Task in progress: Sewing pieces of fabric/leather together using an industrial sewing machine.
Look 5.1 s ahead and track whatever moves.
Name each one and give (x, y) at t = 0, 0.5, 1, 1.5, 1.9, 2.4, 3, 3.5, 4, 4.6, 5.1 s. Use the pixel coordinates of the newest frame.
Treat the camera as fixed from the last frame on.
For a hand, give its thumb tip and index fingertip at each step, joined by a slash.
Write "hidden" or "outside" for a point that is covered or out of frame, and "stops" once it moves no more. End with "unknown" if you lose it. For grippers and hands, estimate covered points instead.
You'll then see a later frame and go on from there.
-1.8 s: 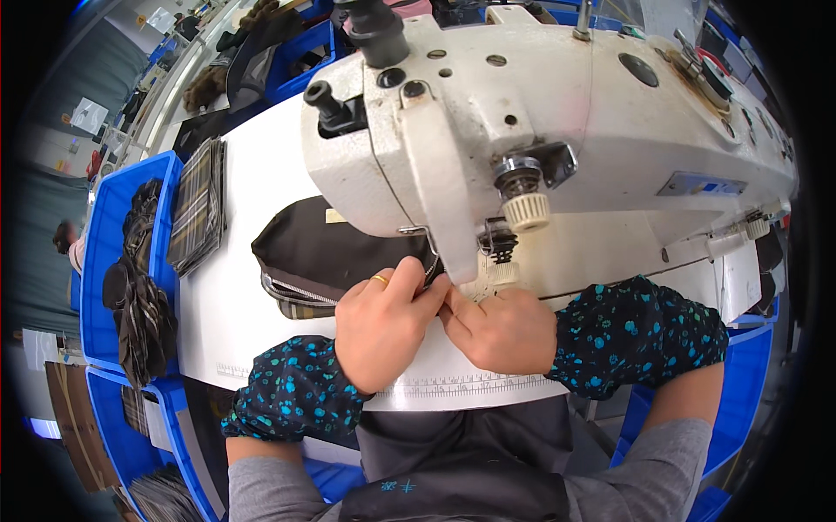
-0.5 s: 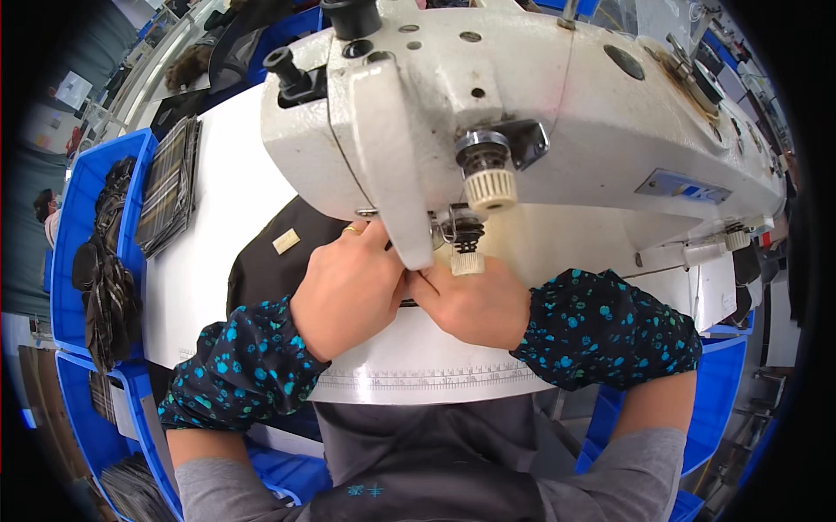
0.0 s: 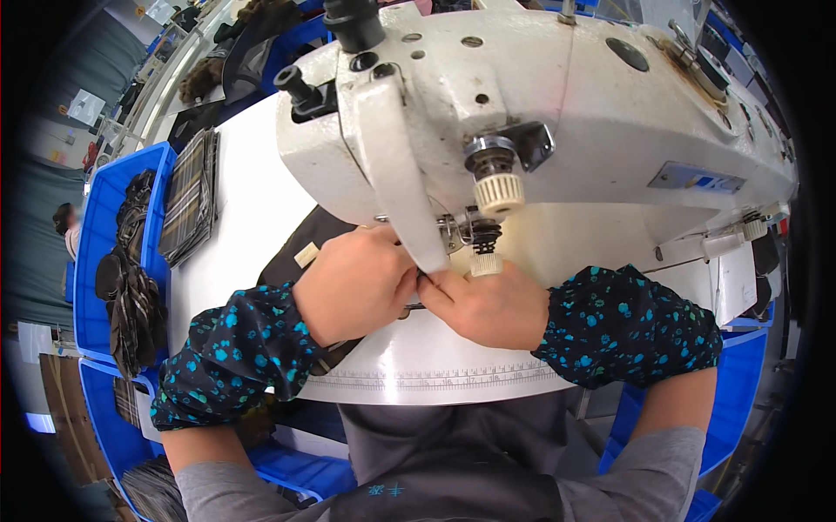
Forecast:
dark zippered pouch with plaid panel: (327, 281) (360, 315) (367, 319) (367, 315) (369, 310) (376, 311) (371, 307) (372, 293) (374, 280) (357, 270) (363, 257)
left hand: (407, 272)/(418, 254) (418, 264)/(428, 240) (391, 273)/(382, 256) (412, 298)/(430, 268) (404, 292)/(436, 264) (411, 285)/(435, 254) (418, 324)/(435, 300) (423, 296)/(438, 274) (402, 269)/(412, 240) (308, 189)/(292, 183) (410, 322)/(433, 281)
right hand: (448, 300)/(434, 279) (457, 291)/(457, 282) (449, 279)/(445, 268) (450, 316)/(452, 307) (447, 347)/(436, 320) (453, 334)/(444, 310) (457, 372)/(453, 345) (455, 341)/(451, 318) (454, 317)/(443, 293) (445, 326)/(452, 320) (453, 321)/(447, 308)

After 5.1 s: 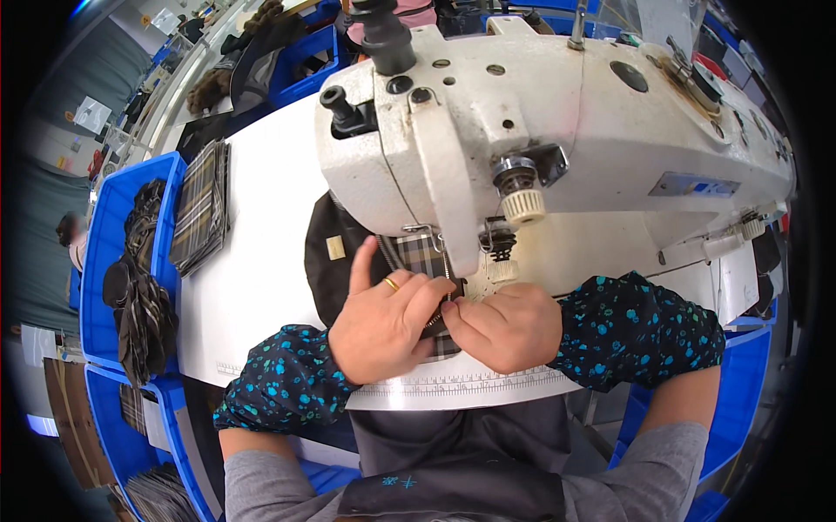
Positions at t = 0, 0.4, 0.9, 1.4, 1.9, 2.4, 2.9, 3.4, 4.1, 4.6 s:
dark zippered pouch with plaid panel: (379, 268) (385, 266) (389, 279) (388, 280) (376, 246) (371, 233) (366, 234) (361, 236) (348, 247) (350, 259)
left hand: (425, 331)/(448, 290) (422, 310)/(443, 295) (431, 350)/(443, 333) (434, 349)/(438, 339) (433, 299)/(445, 280) (419, 296)/(433, 269) (415, 297)/(442, 265) (419, 291)/(442, 259) (411, 284)/(432, 253) (435, 302)/(448, 255)
right hand: (466, 328)/(461, 316) (472, 309)/(475, 306) (477, 365)/(463, 342) (477, 372)/(460, 345) (469, 315)/(469, 302) (471, 301)/(454, 274) (471, 303)/(449, 273) (471, 297)/(460, 283) (471, 294)/(456, 279) (472, 302)/(464, 290)

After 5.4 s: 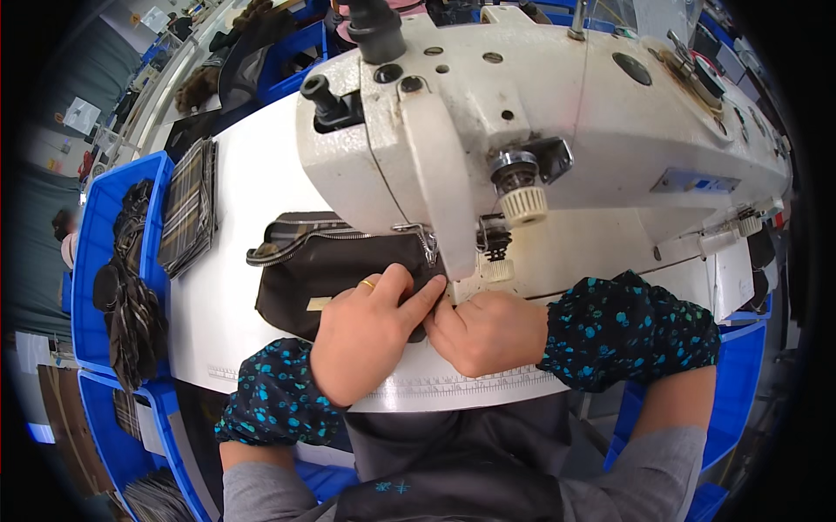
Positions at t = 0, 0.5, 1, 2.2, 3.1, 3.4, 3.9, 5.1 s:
dark zippered pouch with plaid panel: (342, 274) (343, 277) (344, 279) (342, 258) (343, 267) (333, 260) (330, 255) (370, 336)
left hand: (409, 318)/(433, 281) (408, 323)/(434, 286) (417, 323)/(438, 285) (430, 290)/(437, 257) (421, 304)/(442, 278) (418, 280)/(440, 255) (418, 272)/(436, 249) (416, 278)/(427, 254)
right hand: (456, 328)/(446, 308) (454, 339)/(444, 316) (458, 340)/(454, 322) (462, 309)/(454, 286) (458, 336)/(447, 308) (457, 316)/(441, 283) (458, 311)/(435, 273) (446, 326)/(441, 302)

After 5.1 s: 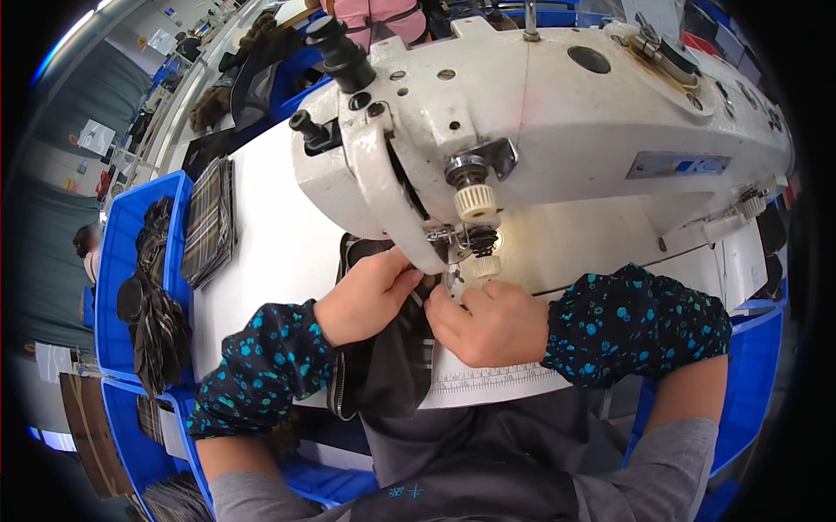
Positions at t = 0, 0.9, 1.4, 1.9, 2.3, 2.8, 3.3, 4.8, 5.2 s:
dark zippered pouch with plaid panel: (381, 337) (400, 338) (409, 323) (387, 330) (393, 324) (397, 321) (392, 284) (386, 265) (388, 263)
left hand: (423, 281)/(433, 258) (448, 308)/(437, 296) (392, 293)/(355, 230) (327, 353)/(304, 308) (444, 395)/(453, 345) (440, 379)/(454, 354) (437, 329)/(448, 304) (415, 331)/(423, 321) (422, 348)/(439, 324)
right hand: (453, 325)/(447, 302) (472, 349)/(468, 330) (480, 373)/(478, 352) (477, 417)/(474, 404) (473, 397)/(481, 379) (479, 401)/(471, 374) (473, 352)/(465, 326) (466, 331)/(458, 322) (470, 352)/(464, 333)

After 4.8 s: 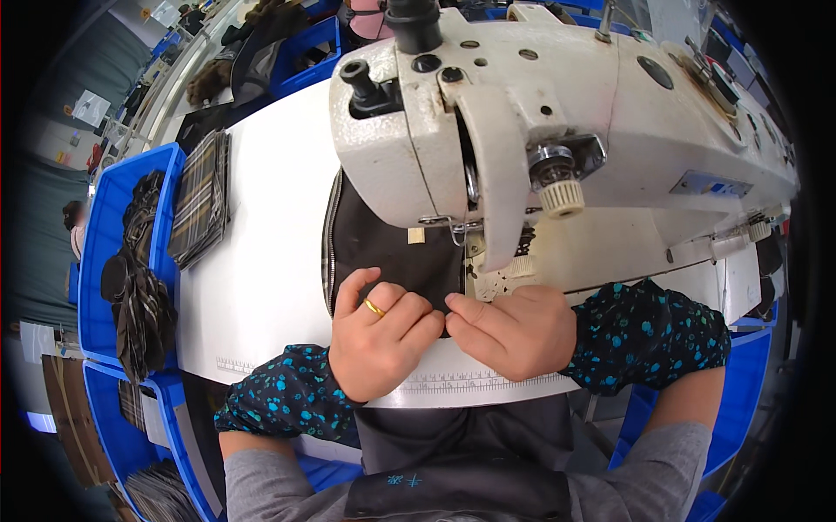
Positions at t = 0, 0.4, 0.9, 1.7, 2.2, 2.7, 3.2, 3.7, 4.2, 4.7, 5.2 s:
dark zippered pouch with plaid panel: (395, 254) (395, 253) (384, 226) (348, 217) (587, 406) (686, 371) hidden hidden hidden hidden hidden
left hand: (422, 327)/(432, 317) (427, 345)/(446, 321) (431, 293)/(448, 266) (410, 270)/(422, 242) outside outside outside (241, 460)/(259, 462) (312, 445)/(308, 444) (299, 446)/(300, 448) (300, 468)/(294, 468)
right hand: (475, 329)/(469, 320) (476, 351)/(471, 331) (485, 293)/(485, 279) (464, 282)/(471, 276) (607, 426)/(615, 398) (674, 403)/(690, 385) (613, 461)/(612, 437) outside outside outside outside

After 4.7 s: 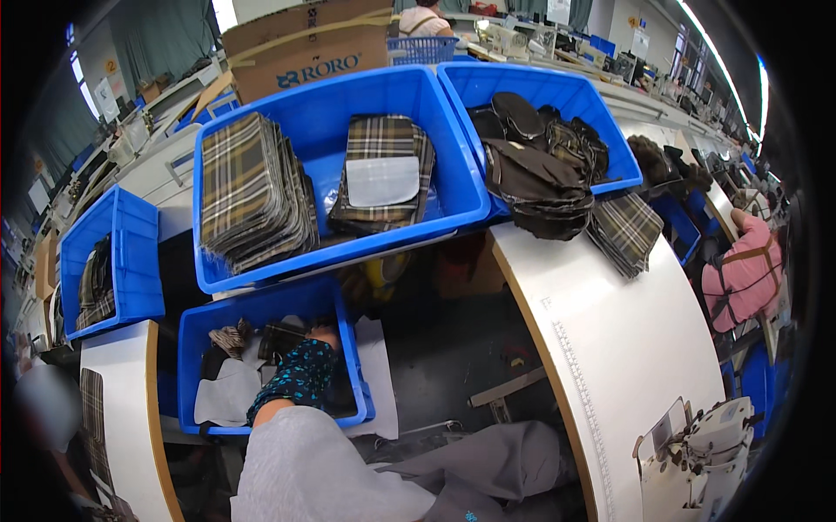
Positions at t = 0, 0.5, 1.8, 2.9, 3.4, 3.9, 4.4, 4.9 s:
small glass jar with yellow label: hidden hidden (544, 513) (533, 496) (545, 507) (549, 495) (533, 490) (534, 494)
small round metal jar lid: hidden hidden outside (518, 509) (527, 496) (537, 483) hidden hidden
left hand: (339, 328)/(332, 326) (329, 344)/(320, 333) (533, 514)/(550, 502) (549, 471)/(532, 505) (545, 507)/(555, 497) (532, 503)/(562, 484) (525, 488)/(544, 476) (526, 494)/(547, 482)
right hand: outside outside (544, 520)/(550, 517) outside/(542, 513) outside/(529, 511) outside/(554, 517) unknown

